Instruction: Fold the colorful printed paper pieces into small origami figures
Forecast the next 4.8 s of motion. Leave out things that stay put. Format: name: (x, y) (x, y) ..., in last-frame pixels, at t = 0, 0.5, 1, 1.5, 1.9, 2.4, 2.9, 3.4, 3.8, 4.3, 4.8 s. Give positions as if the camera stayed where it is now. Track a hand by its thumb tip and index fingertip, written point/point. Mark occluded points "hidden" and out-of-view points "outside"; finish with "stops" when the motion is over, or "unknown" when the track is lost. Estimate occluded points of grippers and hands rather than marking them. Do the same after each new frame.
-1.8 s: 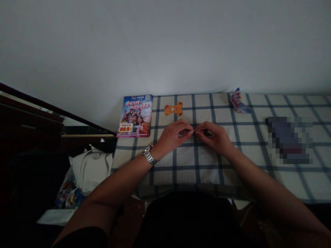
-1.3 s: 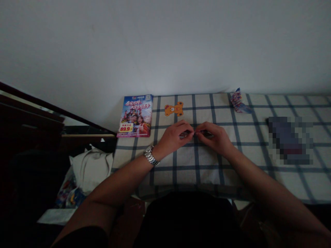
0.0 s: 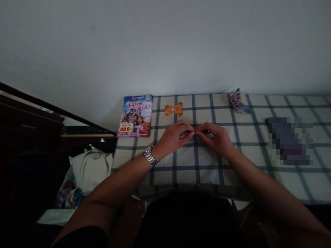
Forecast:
left hand: (194, 134)/(193, 135) (191, 132)/(192, 132) (193, 133)/(193, 133) (194, 134)/(192, 134) (193, 132)/(192, 133) (192, 131)/(191, 132) (193, 133)/(193, 131) (190, 130)/(191, 130) (190, 130)/(191, 130) (193, 134)/(193, 133) (188, 127)/(188, 126)
right hand: (196, 134)/(196, 134) (197, 133)/(195, 131) (197, 134)/(196, 132) (197, 134)/(197, 133) (198, 134)/(196, 131) (198, 131)/(195, 129) (197, 132)/(196, 132) (198, 133)/(195, 129) (199, 132)/(195, 130) (196, 135)/(194, 132) (202, 128)/(203, 127)

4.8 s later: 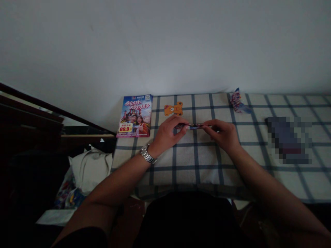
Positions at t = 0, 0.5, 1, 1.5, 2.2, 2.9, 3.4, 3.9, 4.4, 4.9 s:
left hand: (187, 127)/(188, 125) (189, 129)/(189, 128) (191, 130)/(192, 129) (188, 126)/(188, 127) (187, 126)/(188, 124) (187, 127)/(190, 121) (189, 130)/(191, 127) (185, 127)/(186, 125) (192, 134)/(197, 127) (197, 136)/(197, 125)
right hand: (202, 128)/(202, 127) (199, 131)/(197, 126) (198, 131)/(197, 130) (201, 127)/(199, 126) (204, 123)/(203, 124) (203, 124)/(202, 125) (200, 128)/(198, 128) (203, 125)/(205, 124) (198, 129)/(199, 127) (196, 131)/(197, 129)

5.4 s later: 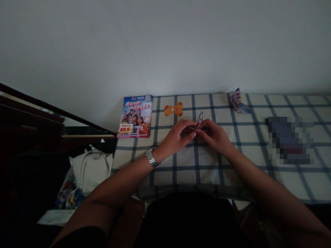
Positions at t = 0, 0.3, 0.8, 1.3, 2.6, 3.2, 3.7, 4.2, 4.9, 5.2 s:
left hand: (197, 135)/(198, 126) (197, 134)/(198, 126) (196, 133)/(198, 126) (194, 132)/(197, 126) (194, 130)/(194, 125) (194, 132)/(194, 124) (195, 133)/(193, 122) stops
right hand: (197, 131)/(198, 130) (197, 131)/(198, 130) (197, 131)/(199, 130) (198, 132)/(199, 131) (195, 132)/(198, 123) (195, 132)/(198, 123) (196, 131)/(198, 124) stops

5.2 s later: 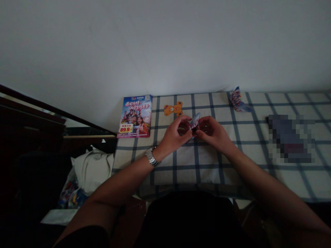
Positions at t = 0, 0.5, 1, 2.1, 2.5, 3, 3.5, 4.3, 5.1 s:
left hand: (192, 132)/(192, 121) (192, 131)/(191, 121) (193, 130)/(189, 127) (192, 126)/(186, 123) (190, 125)/(186, 120) (186, 121)/(185, 117) (188, 127)/(187, 125) (189, 129)/(190, 128) (187, 127)/(188, 126)
right hand: (196, 132)/(198, 125) (196, 132)/(199, 125) (195, 133)/(197, 125) (195, 134)/(198, 126) (196, 133)/(199, 126) (199, 129)/(201, 128) (201, 129)/(200, 128) (199, 131)/(198, 129) (205, 124)/(204, 119)

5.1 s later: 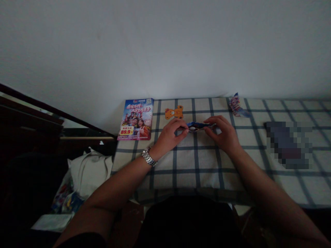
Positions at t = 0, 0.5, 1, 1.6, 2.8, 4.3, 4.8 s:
colorful origami figure with pointed ends: (237, 107) (237, 107) (237, 107) (220, 108) (206, 113) stops
right hand: (205, 128)/(204, 123) (235, 113)/(237, 108) (239, 113)/(243, 110) (226, 116)/(227, 114) (212, 131)/(208, 125) (205, 131)/(204, 132) (206, 131)/(205, 129)

